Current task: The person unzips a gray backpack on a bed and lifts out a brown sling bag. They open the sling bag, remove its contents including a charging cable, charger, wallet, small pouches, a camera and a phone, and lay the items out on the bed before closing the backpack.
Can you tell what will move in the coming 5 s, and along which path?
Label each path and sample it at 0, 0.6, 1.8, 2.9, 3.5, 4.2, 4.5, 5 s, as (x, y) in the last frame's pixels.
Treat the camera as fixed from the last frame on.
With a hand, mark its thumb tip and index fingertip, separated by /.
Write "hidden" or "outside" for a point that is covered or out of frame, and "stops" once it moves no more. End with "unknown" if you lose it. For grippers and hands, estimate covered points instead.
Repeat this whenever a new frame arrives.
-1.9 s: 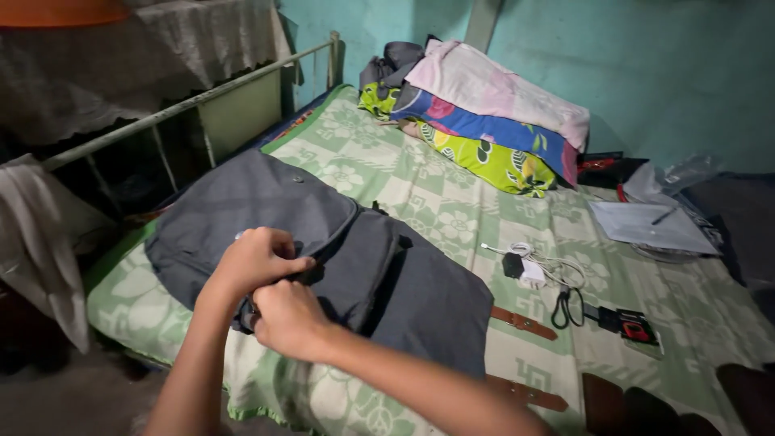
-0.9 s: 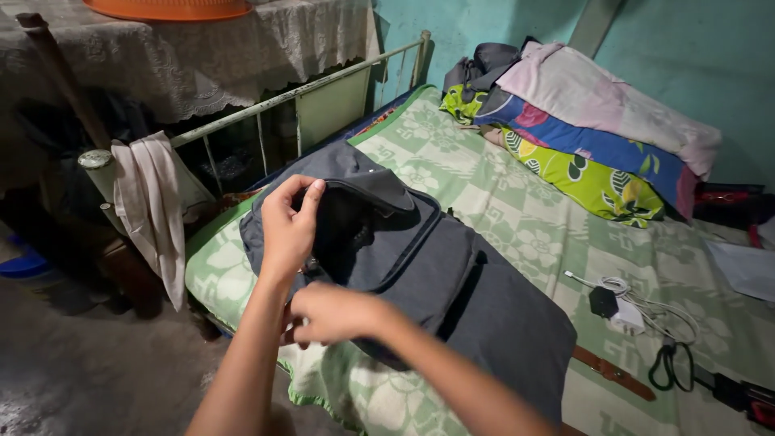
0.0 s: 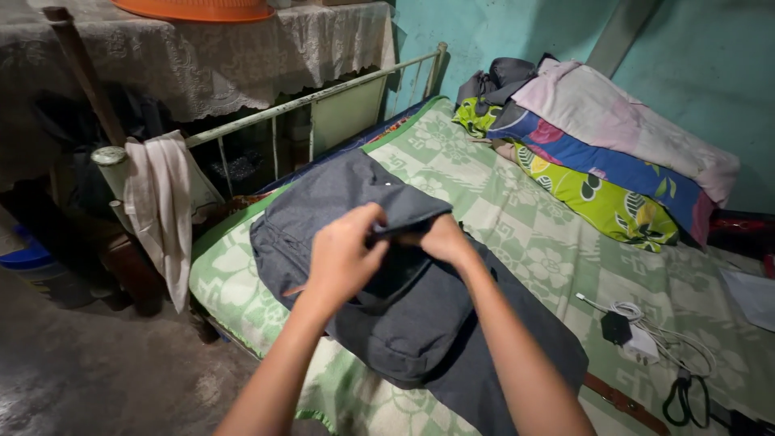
gray backpack: (406, 281) (482, 318) (482, 318) (482, 318) (482, 318) (414, 297) (409, 292) (406, 289)
small action camera: hidden (573, 250) outside (700, 382) (733, 382) (744, 385) stops
left hand: (385, 242)/(380, 220) (522, 285)/(519, 280) outside outside/(658, 434) (638, 435)/(654, 426) (392, 250)/(385, 243) (379, 219)/(378, 216) (387, 254)/(399, 237)
right hand: (400, 239)/(406, 210) (571, 288)/(573, 221) outside (711, 375)/(731, 385) (729, 394)/(733, 385) (441, 262)/(430, 265) (386, 219)/(385, 209) (360, 207)/(360, 196)

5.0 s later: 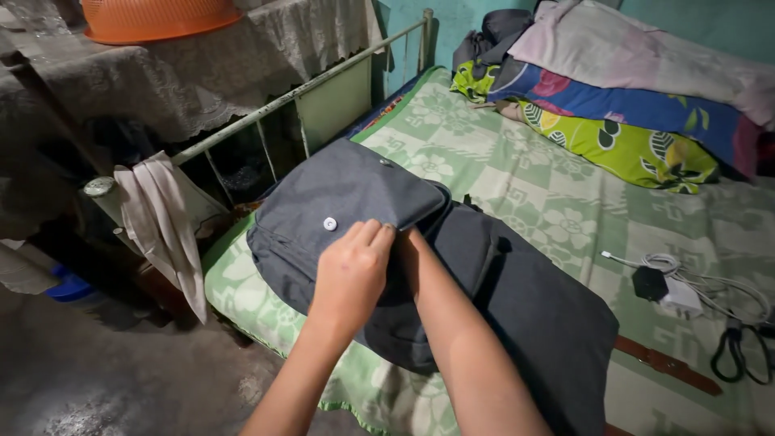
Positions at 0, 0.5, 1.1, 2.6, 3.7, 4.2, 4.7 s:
gray backpack: (418, 279) (419, 277) (477, 327) (477, 327) (477, 327) (477, 327) (412, 298)
black camera mount with white label: hidden hidden (738, 363) outside outside stops
left hand: (380, 250)/(390, 230) (389, 235)/(388, 230) (665, 277)/(660, 276) outside outside (525, 283)/(539, 263) (341, 211)/(334, 209)
right hand: (367, 198)/(366, 187) (394, 206)/(389, 194) (721, 376)/(750, 358) outside outside (654, 247)/(634, 251) (406, 215)/(397, 217)

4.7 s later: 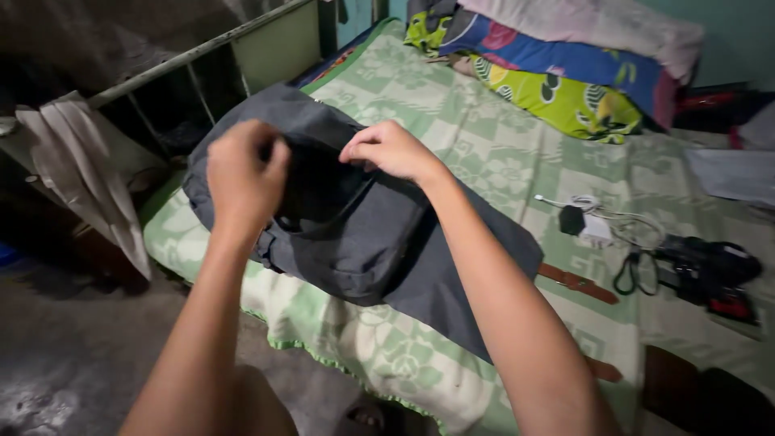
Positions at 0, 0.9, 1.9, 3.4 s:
gray backpack: (357, 224) (352, 219) (408, 225) (408, 225)
black phone: hidden (352, 199) (730, 284) (759, 363)
left hand: (282, 142)/(276, 141) (281, 142)/(275, 137) (673, 302)/(675, 283) (409, 200)/(415, 176)
right hand: (352, 153)/(344, 156) (333, 203)/(357, 171) (732, 278)/(711, 259) (475, 185)/(469, 176)

